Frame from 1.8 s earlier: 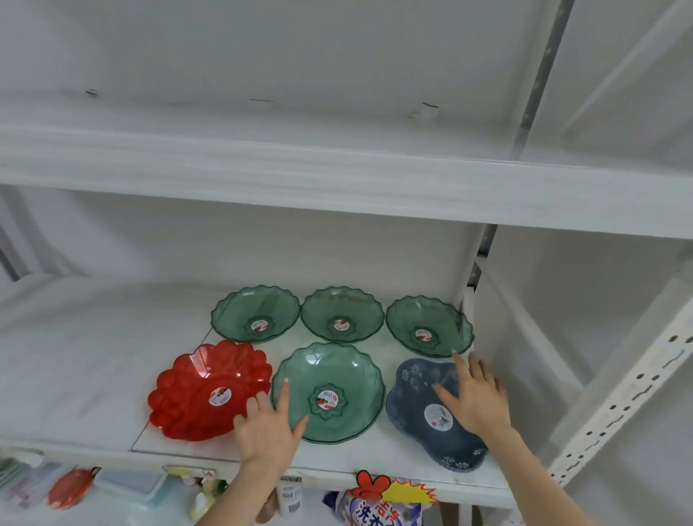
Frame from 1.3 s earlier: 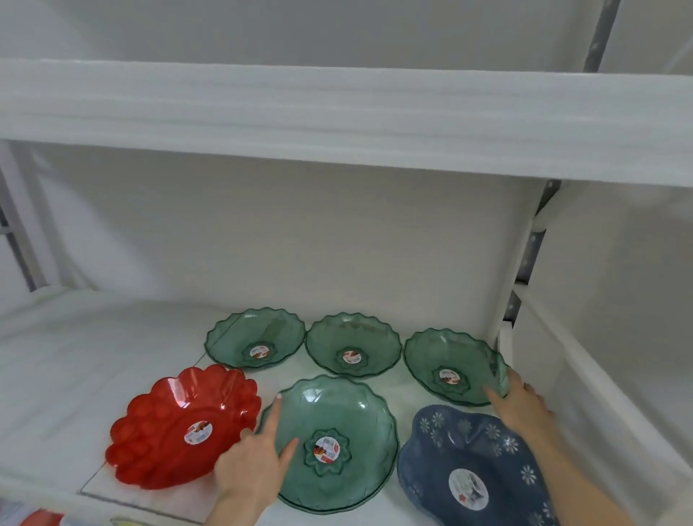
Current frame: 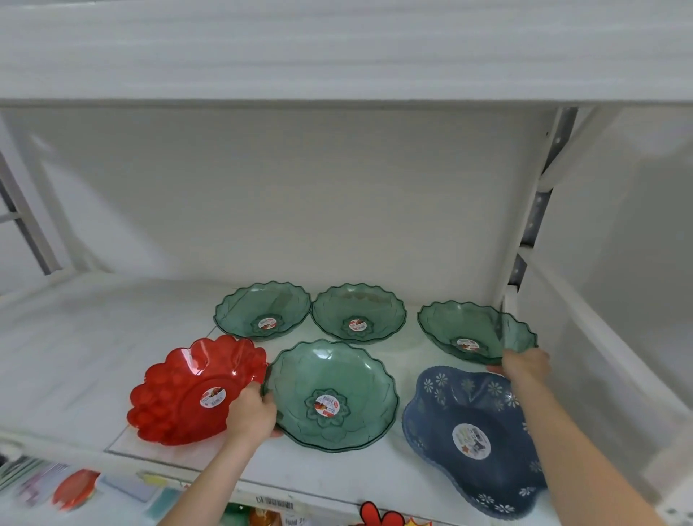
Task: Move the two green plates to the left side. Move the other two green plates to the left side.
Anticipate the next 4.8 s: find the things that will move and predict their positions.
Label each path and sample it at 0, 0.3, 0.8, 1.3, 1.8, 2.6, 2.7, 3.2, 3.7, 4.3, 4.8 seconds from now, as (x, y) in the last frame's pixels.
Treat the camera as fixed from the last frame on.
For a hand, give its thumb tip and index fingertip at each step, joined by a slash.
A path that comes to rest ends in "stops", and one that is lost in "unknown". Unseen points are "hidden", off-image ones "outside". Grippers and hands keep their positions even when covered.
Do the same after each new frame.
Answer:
green scalloped translucent plate: (330, 395) (313, 379) (208, 339) (93, 329) outside (29, 286) (38, 289) (58, 285) stops
green scalloped translucent plate: (476, 332) (471, 326) (392, 305) (257, 295) (124, 289) (109, 287) (113, 294) (120, 291) stops
left hand: (266, 394)/(269, 399) (243, 385)/(248, 383) (135, 365)/(142, 358) (6, 348)/(15, 343) outside outside outside/(8, 300) (17, 298)/(28, 297) outside/(4, 294) outside outside/(18, 284)
right hand: (508, 355)/(515, 354) (516, 359)/(504, 354) (433, 343)/(444, 335) (286, 335)/(316, 321) (133, 334)/(163, 320) (110, 309)/(137, 304) (114, 315)/(140, 311) (117, 311)/(141, 309) (96, 305)/(130, 306) outside/(53, 287) (42, 334)/(129, 299)

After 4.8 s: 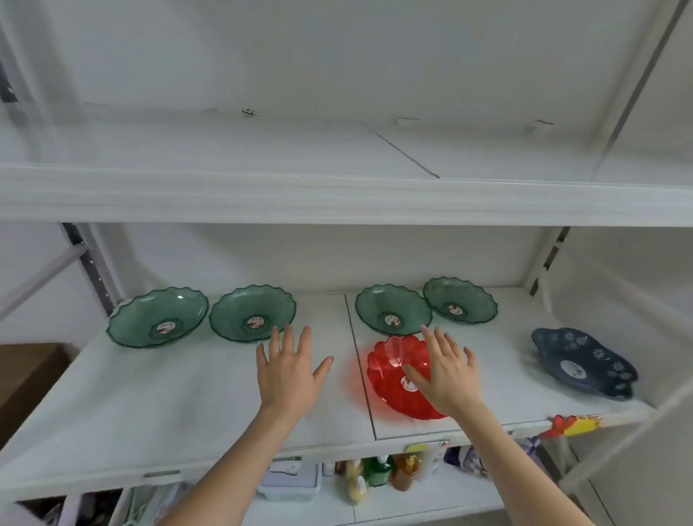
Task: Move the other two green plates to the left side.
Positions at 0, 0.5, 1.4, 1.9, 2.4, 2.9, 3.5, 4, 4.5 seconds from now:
green scalloped translucent plate: (393, 309) (393, 309) (393, 309) (390, 313) (386, 301) (374, 298) (280, 332) (192, 316) (151, 305)
green scalloped translucent plate: (460, 300) (460, 300) (460, 300) (458, 304) (475, 296) (472, 286) (399, 309) (323, 300) (277, 298)
left hand: (330, 355)/(305, 326) (423, 319)/(392, 298) (384, 313)/(359, 299) (364, 325)/(359, 322) (365, 311)/(356, 307) (353, 318)/(346, 312) (245, 365)/(238, 356) (157, 340)/(141, 337) (113, 317)/(97, 313)
right hand: (402, 360)/(426, 323) (512, 327)/(529, 302) (489, 311)/(502, 300) (490, 318)/(488, 320) (509, 311)/(504, 312) (514, 301)/(510, 297) (441, 332)/(440, 329) (353, 320)/(357, 316) (292, 318)/(300, 315)

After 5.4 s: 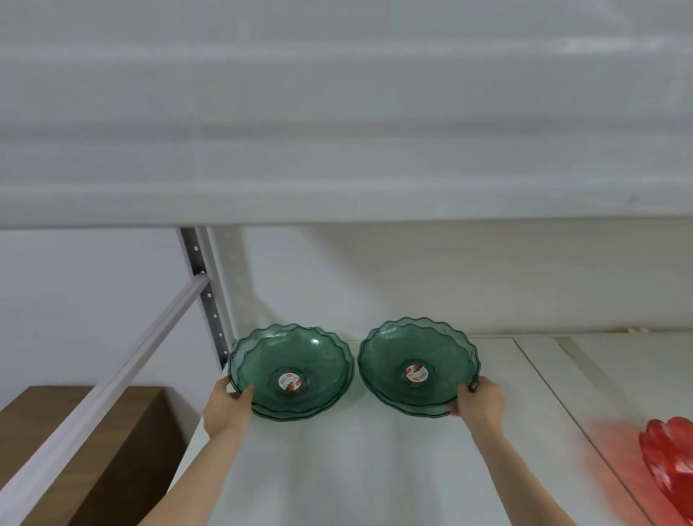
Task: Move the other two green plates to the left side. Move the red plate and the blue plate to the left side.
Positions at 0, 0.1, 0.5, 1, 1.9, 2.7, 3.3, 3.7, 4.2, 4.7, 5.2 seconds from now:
red flower-shaped plate: (670, 464) (670, 464) (670, 464) (670, 464) (670, 464) (670, 464) (670, 464) (682, 498) outside (664, 509) (485, 524)
blue plate with white flowers: outside outside outside outside outside outside outside outside outside outside (688, 455)
left hand: (251, 386)/(235, 379) (249, 387)/(239, 380) (254, 393)/(240, 400) (296, 409)/(276, 372) outside/(664, 491) outside outside outside outside outside outside
right hand: (465, 388)/(461, 391) (465, 391)/(466, 399) (464, 393)/(469, 396) (465, 411)/(490, 371) outside outside outside outside outside outside outside

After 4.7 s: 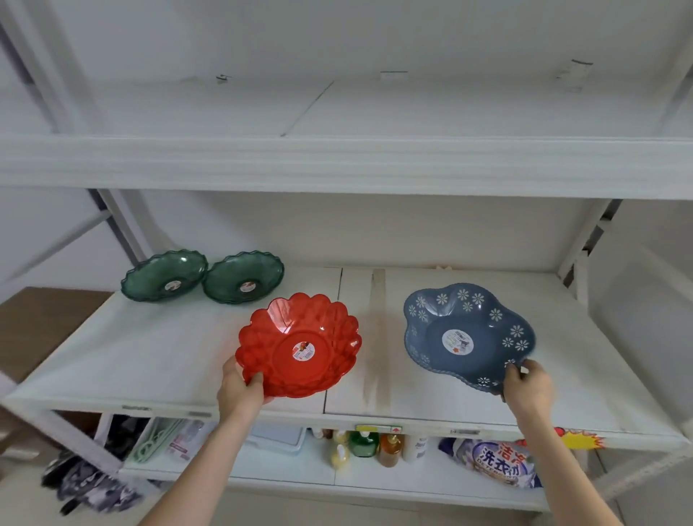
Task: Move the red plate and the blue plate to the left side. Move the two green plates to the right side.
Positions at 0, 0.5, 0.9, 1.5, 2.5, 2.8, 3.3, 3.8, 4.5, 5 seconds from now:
red flower-shaped plate: (299, 345) (195, 343) (121, 334) (114, 344) (120, 350) (124, 343) stops
blue plate with white flowers: (468, 336) (346, 329) (253, 328) (218, 344) (215, 353) (213, 345) stops
left hand: (261, 371)/(243, 353) (151, 371)/(136, 355) (73, 354)/(63, 336) (72, 362)/(64, 347) (77, 365)/(73, 355) (64, 363)/(52, 353) (54, 295)/(43, 276) (106, 273)/(91, 255) (136, 292)/(132, 287) (129, 288)/(134, 282)
right hand: (510, 366)/(509, 367) (377, 350)/(378, 353) (273, 350)/(279, 351) (235, 364)/(241, 366) (229, 374)/(241, 378) (215, 374)/(243, 375) (199, 317)/(233, 295) (232, 275)/(262, 255) (267, 292)/(275, 296) (267, 291)/(269, 289)

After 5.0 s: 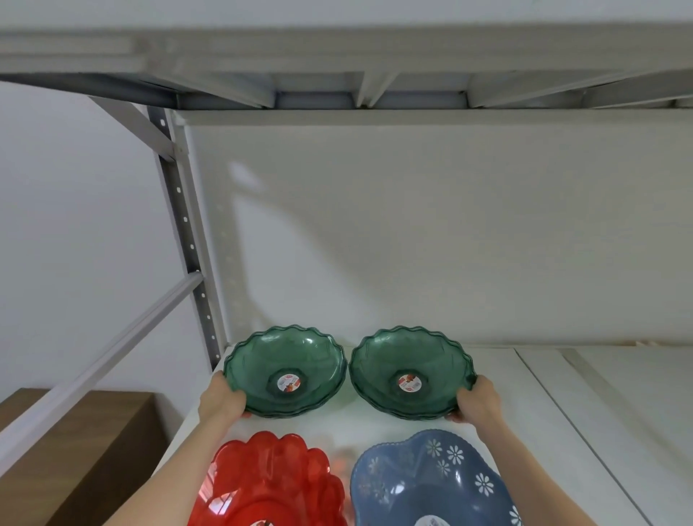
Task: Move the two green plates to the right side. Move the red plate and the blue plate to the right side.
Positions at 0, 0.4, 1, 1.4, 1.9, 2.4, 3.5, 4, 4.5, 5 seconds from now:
green scalloped translucent plate: (286, 374) (287, 362) (373, 361) (524, 371) outside outside (687, 380) stops
green scalloped translucent plate: (413, 375) (424, 364) (561, 370) outside outside outside outside outside stops
green scalloped translucent plate: (286, 370) (287, 357) (374, 356) (526, 365) outside outside (687, 377) stops
green scalloped translucent plate: (413, 371) (424, 359) (562, 365) outside outside outside outside outside stops
left hand: (235, 395)/(238, 383) (236, 382)/(240, 369) (310, 385)/(309, 369) (471, 409)/(441, 382) (690, 397)/(635, 365) outside/(690, 382) (684, 403)/(634, 384) outside/(664, 391) outside outside/(583, 490)
right hand: (463, 392)/(459, 388) (479, 387)/(473, 381) (649, 421)/(621, 402) outside outside outside outside outside outside outside

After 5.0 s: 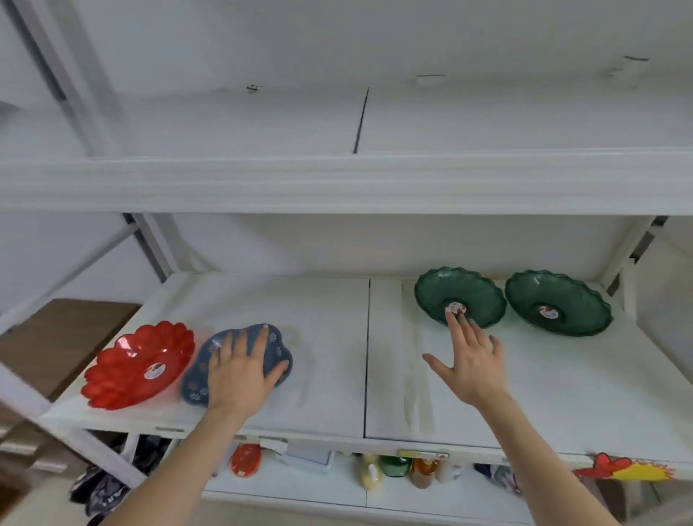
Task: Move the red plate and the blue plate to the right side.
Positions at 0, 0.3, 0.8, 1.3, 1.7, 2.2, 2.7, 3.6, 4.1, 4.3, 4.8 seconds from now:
red flower-shaped plate: (139, 364) (139, 364) (139, 364) (139, 364) (145, 367) (145, 365) (167, 351) (350, 374) (471, 386) (487, 389) (489, 388)
blue plate with white flowers: (237, 365) (237, 365) (237, 365) (237, 365) (249, 371) (246, 371) (289, 356) (497, 366) (625, 372) (640, 383) (625, 395)
left hand: (283, 361)/(260, 340) (208, 368)/(189, 351) (109, 368)/(106, 352) (103, 371)/(97, 345) (106, 373)/(112, 359) (106, 373)/(114, 355) (124, 360)/(130, 338) (303, 381)/(301, 354) (428, 397)/(418, 372) (447, 399)/(434, 375) (452, 402)/(452, 379)
right hand: (426, 351)/(452, 312) (338, 359)/(369, 320) (237, 371)/(287, 346) (256, 381)/(291, 367) (271, 394)/(282, 393) (268, 390)/(284, 388) (317, 380)/(331, 382) (541, 399)/(554, 405) (690, 405)/outside outside (677, 426)/(690, 429)

